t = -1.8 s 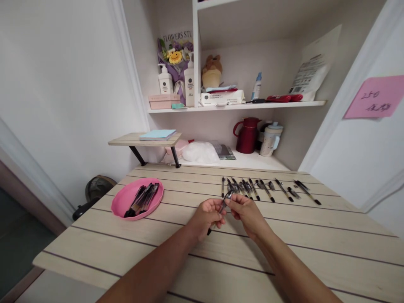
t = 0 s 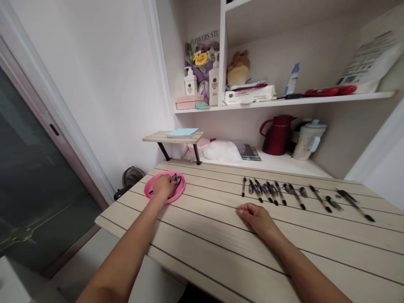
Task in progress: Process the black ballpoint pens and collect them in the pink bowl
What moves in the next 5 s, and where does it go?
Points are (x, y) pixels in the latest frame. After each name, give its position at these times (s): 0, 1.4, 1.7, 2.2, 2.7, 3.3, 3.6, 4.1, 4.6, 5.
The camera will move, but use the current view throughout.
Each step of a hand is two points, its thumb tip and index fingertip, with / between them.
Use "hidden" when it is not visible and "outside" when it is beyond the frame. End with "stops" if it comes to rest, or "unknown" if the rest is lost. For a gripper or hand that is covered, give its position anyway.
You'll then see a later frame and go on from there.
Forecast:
black ballpoint pen: (244, 187) (214, 190) (215, 190) (230, 192) (233, 196) (236, 195) (237, 195) stops
small silver pen tip: hidden hidden hidden (247, 182) (246, 190) (244, 195) stops
left hand: (175, 183)/(174, 184) (217, 184)/(221, 186) (219, 185)/(223, 187) (235, 198)/(241, 203) (236, 202)/(242, 207) (238, 203)/(241, 213) (238, 203)/(240, 213) (239, 203)/(239, 215) (240, 204)/(241, 215) (239, 203)/(237, 216)
right hand: (239, 213)/(239, 215) (247, 177)/(243, 178) (244, 178)/(243, 181) (249, 181)/(248, 180) (248, 188)/(247, 187) (245, 194)/(243, 195) (245, 193)/(241, 192) (245, 193)/(243, 194) (245, 195)/(246, 199) (246, 195)/(243, 195)

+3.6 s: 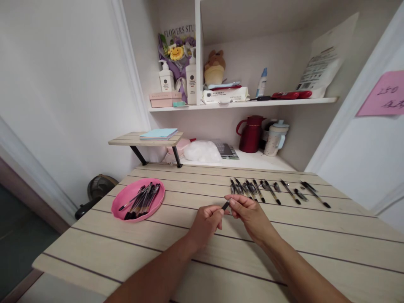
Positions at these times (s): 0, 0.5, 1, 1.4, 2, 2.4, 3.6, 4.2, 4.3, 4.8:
black ballpoint pen: (223, 209) (224, 209) (225, 211) (225, 209) (225, 208) (224, 209) (222, 208) (216, 202) (215, 202) (229, 207)
clear pen cap with black clip: (232, 190) (232, 190) (232, 190) (232, 190) (232, 190) (232, 190) (232, 190) (240, 191) (242, 191) (252, 191)
small silver pen tip: (229, 201) (229, 202) (230, 205) (231, 201) (231, 201) (230, 202) (226, 201) (220, 194) (219, 194) (235, 197)
left hand: (223, 211)/(225, 222) (224, 212)/(225, 226) (226, 214)/(227, 226) (224, 212)/(223, 227) (223, 212)/(222, 227) (223, 213)/(221, 228) (222, 211)/(224, 222) (216, 206)/(221, 207) (215, 206)/(221, 207) (229, 210)/(236, 213)
right hand: (230, 201)/(225, 198) (230, 201)/(228, 201) (230, 203)/(231, 207) (232, 203)/(228, 202) (231, 204)/(228, 201) (230, 203)/(228, 203) (227, 203)/(227, 203) (232, 189)/(231, 188) (231, 192)/(229, 189) (247, 195)/(249, 196)

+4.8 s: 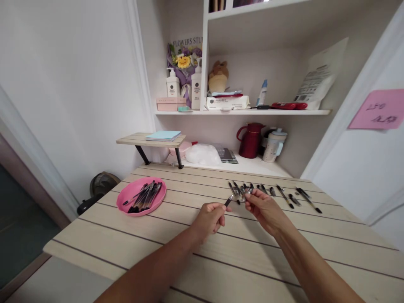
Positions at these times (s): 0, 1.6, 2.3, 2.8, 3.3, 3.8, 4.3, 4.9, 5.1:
black ballpoint pen: (226, 205) (170, 175) (152, 189) hidden hidden hidden hidden hidden hidden
black ballpoint pen: (234, 193) (234, 193) (234, 193) (234, 193) (229, 197) (210, 205) (212, 207) (232, 221) (233, 220)
clear pen cap with black clip: (248, 192) (178, 172) (157, 184) hidden hidden hidden hidden hidden hidden
left hand: (226, 208)/(232, 211) (173, 182)/(174, 179) (156, 192)/(152, 195) (214, 199)/(213, 198) (217, 200)/(219, 201) (211, 196)/(215, 197) (215, 197)/(219, 198) (236, 216)/(242, 222) (237, 217)/(242, 222)
right hand: (243, 195)/(245, 196) (246, 212)/(241, 215) (238, 220)/(236, 224) (236, 205)/(238, 210) (235, 204)/(236, 212) (236, 182)/(236, 184) (232, 184)/(231, 185) (249, 198)/(247, 197) (247, 200)/(246, 198)

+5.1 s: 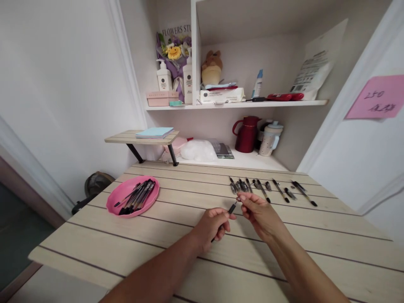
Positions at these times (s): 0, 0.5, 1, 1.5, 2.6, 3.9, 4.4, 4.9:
black ballpoint pen: (227, 217) (229, 213) (230, 211) (229, 210) (229, 213) (227, 212) (218, 205) (216, 203)
small silver pen tip: (238, 199) (236, 203) (236, 203) (236, 201) (236, 207) (235, 206) (224, 195) (223, 195)
left hand: (230, 215)/(235, 220) (230, 215)/(234, 221) (230, 214)/(233, 222) (228, 215)/(229, 226) (229, 217)/(231, 227) (228, 216)/(233, 222) (220, 207)/(225, 210) (219, 207)/(224, 210)
right hand: (240, 197)/(239, 196) (235, 201)/(236, 199) (237, 202)/(232, 200) (239, 201)/(232, 198) (234, 206)/(233, 205) (235, 206)/(234, 208) (233, 187)/(232, 187) (232, 200)/(234, 204)

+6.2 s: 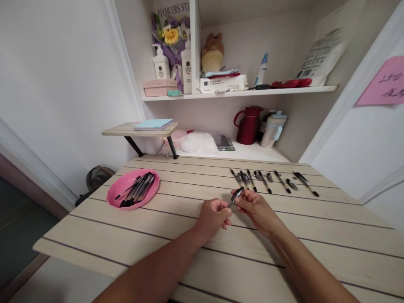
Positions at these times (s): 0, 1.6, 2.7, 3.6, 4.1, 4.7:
black ballpoint pen: (230, 205) (136, 185) hidden hidden hidden hidden
black ballpoint pen: (236, 178) (236, 178) (232, 182) (203, 194) (210, 201) (231, 208)
small silver pen tip: hidden hidden hidden hidden (234, 188) (240, 196)
left hand: (231, 213)/(231, 211) (135, 185)/(133, 188) (215, 197)/(215, 196) (209, 189)/(211, 191) (216, 194)/(221, 197) (229, 210)/(230, 211)
right hand: (234, 199)/(232, 194) (225, 210)/(224, 209) (235, 190)/(236, 194) (237, 176)/(236, 178) (231, 184)/(233, 190) (242, 195)/(240, 192)

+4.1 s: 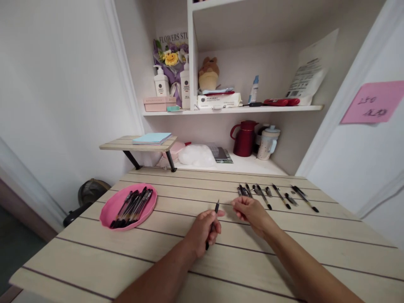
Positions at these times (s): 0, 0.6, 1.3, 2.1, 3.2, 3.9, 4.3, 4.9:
black ballpoint pen: (212, 226) (229, 229) (232, 230) (233, 229) (232, 227) (232, 227) (233, 228) (225, 224)
small silver pen tip: (234, 205) (241, 215) (241, 220) (240, 222) (239, 218) (239, 218) (238, 220) (232, 212)
left hand: (217, 212)/(222, 215) (230, 230)/(232, 232) (232, 233)/(234, 234) (233, 235)/(237, 233) (231, 230)/(235, 229) (231, 230)/(235, 229) (231, 231)/(235, 230) (225, 231)/(227, 225)
right hand: (231, 201)/(234, 207) (243, 214)/(241, 209) (239, 220)/(237, 208) (239, 222)/(240, 223) (240, 220)/(237, 216) (239, 221)/(235, 217) (238, 219)/(235, 218) (237, 220)/(234, 214)

